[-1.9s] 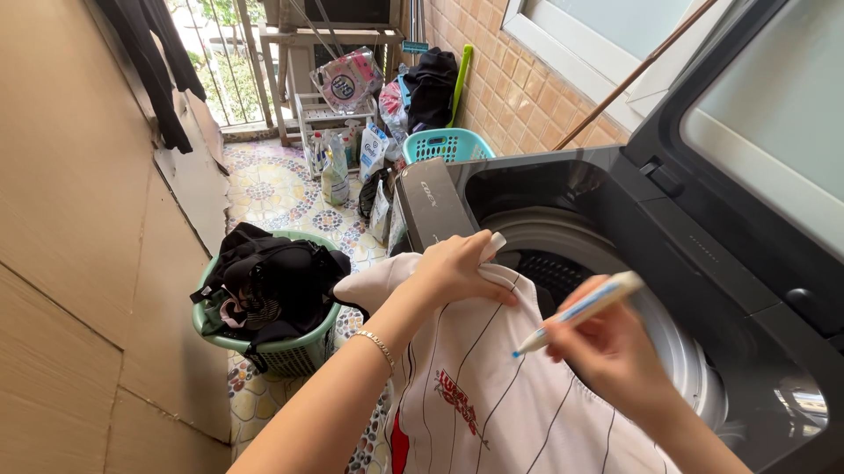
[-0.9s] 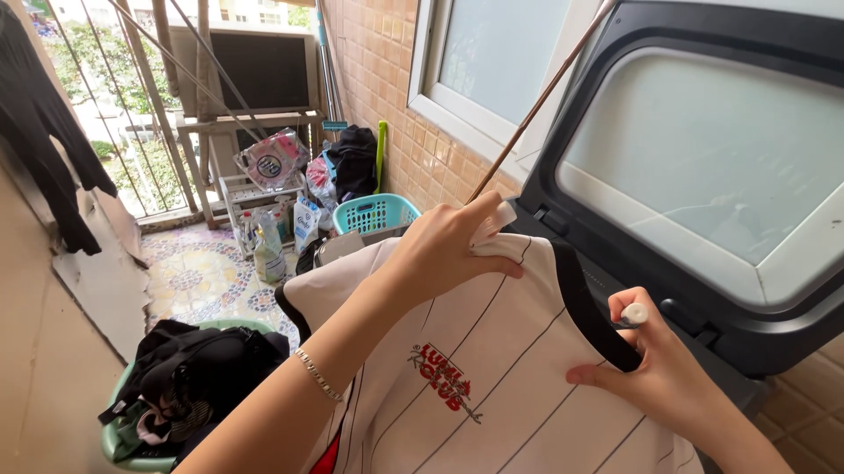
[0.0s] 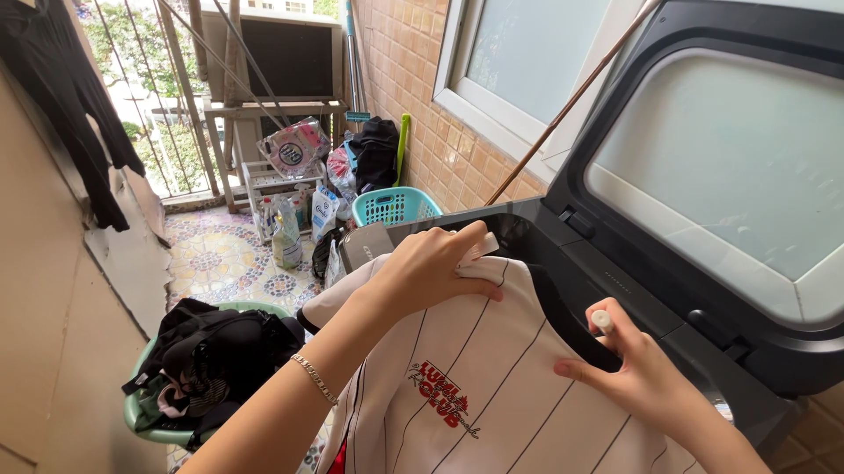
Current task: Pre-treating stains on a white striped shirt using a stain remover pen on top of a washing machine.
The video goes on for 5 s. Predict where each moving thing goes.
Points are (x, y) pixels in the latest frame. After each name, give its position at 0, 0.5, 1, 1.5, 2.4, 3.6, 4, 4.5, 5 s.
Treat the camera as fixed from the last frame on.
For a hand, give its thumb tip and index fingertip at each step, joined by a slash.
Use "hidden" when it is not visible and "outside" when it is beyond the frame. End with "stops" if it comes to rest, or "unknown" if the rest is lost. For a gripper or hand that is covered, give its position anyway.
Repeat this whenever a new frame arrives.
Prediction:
white pinstriped shirt: (494, 395) (462, 419) (445, 440) (441, 441) (441, 448) (433, 446) stops
white stain remover pen: (601, 321) (550, 343) (564, 350) (501, 427) (507, 398) (455, 377) (459, 381) (478, 379) (479, 387)
small translucent pen cap: (484, 245) (451, 284) (437, 291) stops
left hand: (502, 296)/(474, 251) (450, 343)/(442, 292) (451, 345)/(424, 311) stops
right hand: (554, 373)/(589, 340) (518, 385)/(543, 358) (559, 341)/(535, 353) (477, 435)/(483, 449) (492, 396)/(488, 416) (433, 386)/(440, 402) (438, 393)/(441, 405) (459, 396)/(456, 394) (456, 398)/(467, 412)

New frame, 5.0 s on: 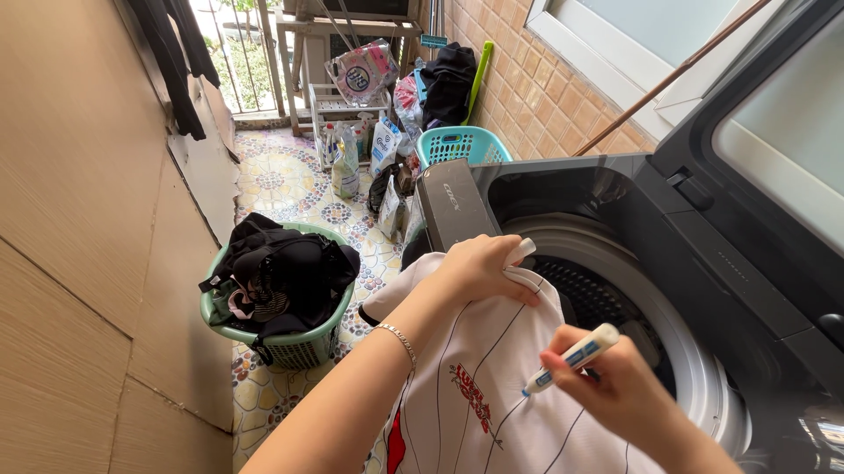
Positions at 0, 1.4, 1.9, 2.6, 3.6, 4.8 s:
white pinstriped shirt: (501, 402) (526, 367) (588, 368) (555, 380) (507, 394) (503, 392)
white stain remover pen: (571, 359) (653, 349) (750, 328) (662, 330) (542, 329) (526, 312)
small translucent pen cap: (524, 248) (612, 202) (641, 212) (562, 254) (538, 263) (533, 264)
left hand: (533, 306)/(504, 269) (615, 279)/(591, 227) (615, 311)/(619, 230) (535, 314)/(541, 266) (522, 307)/(518, 274) (512, 282)/(509, 274)
right hand: (544, 366)/(553, 381) (609, 403)/(675, 402) (690, 383)/(772, 379) (627, 380)/(687, 369) (512, 345)/(537, 350) (500, 327)/(521, 330)

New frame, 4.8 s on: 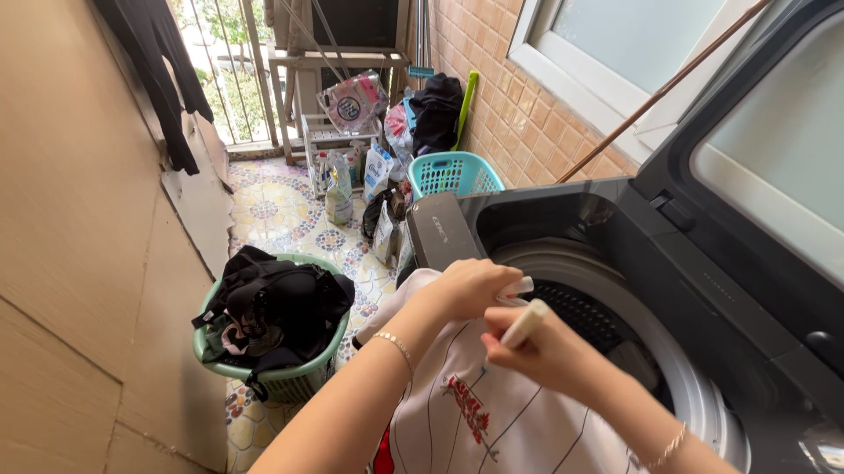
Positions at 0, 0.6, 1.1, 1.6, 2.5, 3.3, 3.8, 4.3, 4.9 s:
white pinstriped shirt: (498, 415) (499, 411) (497, 409) (498, 408) (492, 405) (496, 411) (498, 393) (507, 322) (508, 241)
white stain remover pen: (516, 334) (523, 336) (535, 347) (535, 338) (538, 342) (534, 340) (616, 384) (677, 300) (662, 130)
small translucent pen cap: (522, 284) (521, 279) (520, 278) (518, 279) (516, 283) (512, 280) (500, 252) (474, 157) (390, 69)
left hand: (503, 303)/(500, 295) (510, 312)/(499, 289) (517, 321)/(498, 291) (513, 314)/(498, 289) (506, 316)/(498, 293) (508, 315)/(493, 291) (512, 304)/(483, 270) (489, 221)/(473, 166) (407, 143)/(377, 80)
right hand: (491, 351)/(512, 353) (499, 362)/(521, 360) (509, 372)/(526, 369) (513, 363)/(528, 365) (509, 357)/(528, 364) (506, 359)/(517, 364) (583, 394)/(601, 376) (623, 333)/(653, 295) (613, 191)/(649, 145)

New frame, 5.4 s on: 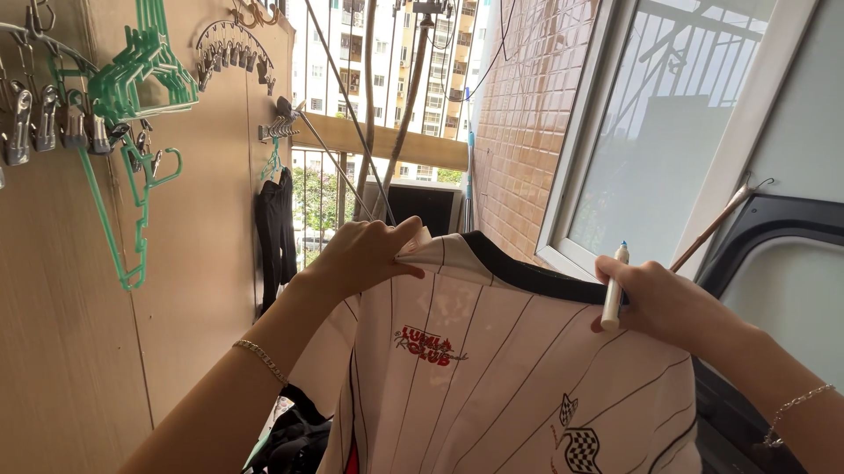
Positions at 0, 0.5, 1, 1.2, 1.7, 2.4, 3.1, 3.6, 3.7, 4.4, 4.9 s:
white pinstriped shirt: (494, 369) (500, 349) (519, 345) (540, 363) (630, 414) outside outside outside outside outside outside
white stain remover pen: (615, 287) (668, 258) (715, 216) (746, 228) outside outside outside outside outside outside (815, 446)
small translucent pen cap: (419, 237) (418, 212) (404, 196) (427, 216) (528, 256) (682, 331) (641, 385) (709, 447) (701, 403) (639, 408) (604, 411)
left hand: (422, 274)/(408, 237) (421, 257)/(402, 211) (407, 240)/(393, 202) (441, 246)/(420, 233) (544, 280)/(533, 255) (697, 365)/(683, 346) (685, 460)/(654, 409) outside outside/(731, 434) (714, 458)/(699, 409) (628, 452)/(608, 432)
right hand: (597, 334)/(610, 293) (660, 281)/(656, 261) (703, 257)/(707, 215) (721, 252)/(743, 225) (816, 349)/(794, 350) (824, 449)/outside (800, 388)/outside outside outside outside (775, 434)/(814, 443)

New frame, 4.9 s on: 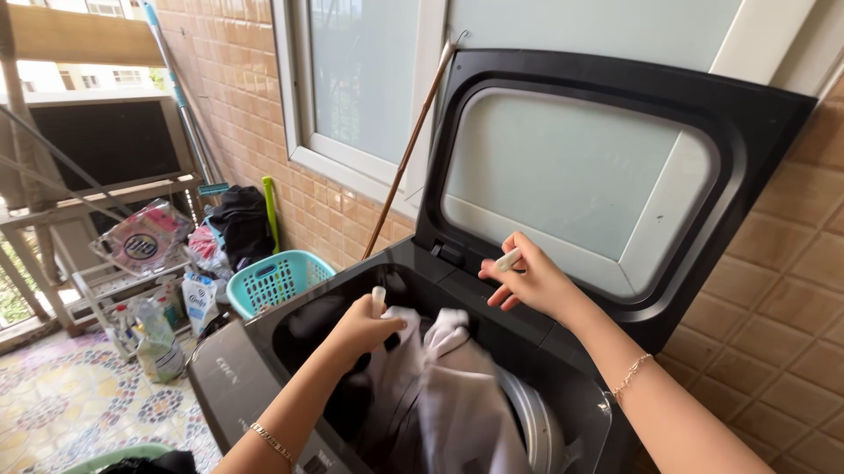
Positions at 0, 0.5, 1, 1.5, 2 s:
white pinstriped shirt: (442, 402) (412, 464) stops
white stain remover pen: (506, 261) (487, 302) (464, 316) (459, 316) (465, 312)
small translucent pen cap: (378, 300) (397, 331) (411, 349) (405, 341) (410, 328)
left hand: (404, 325)/(388, 315) (398, 331)/(408, 343) (418, 362)/(424, 351) (401, 335)/(411, 359) (400, 340)/(398, 346)
right hand: (484, 264)/(506, 258) (473, 282)/(473, 315) (446, 317)/(456, 317) (434, 329)/(440, 320) (436, 319)/(445, 319)

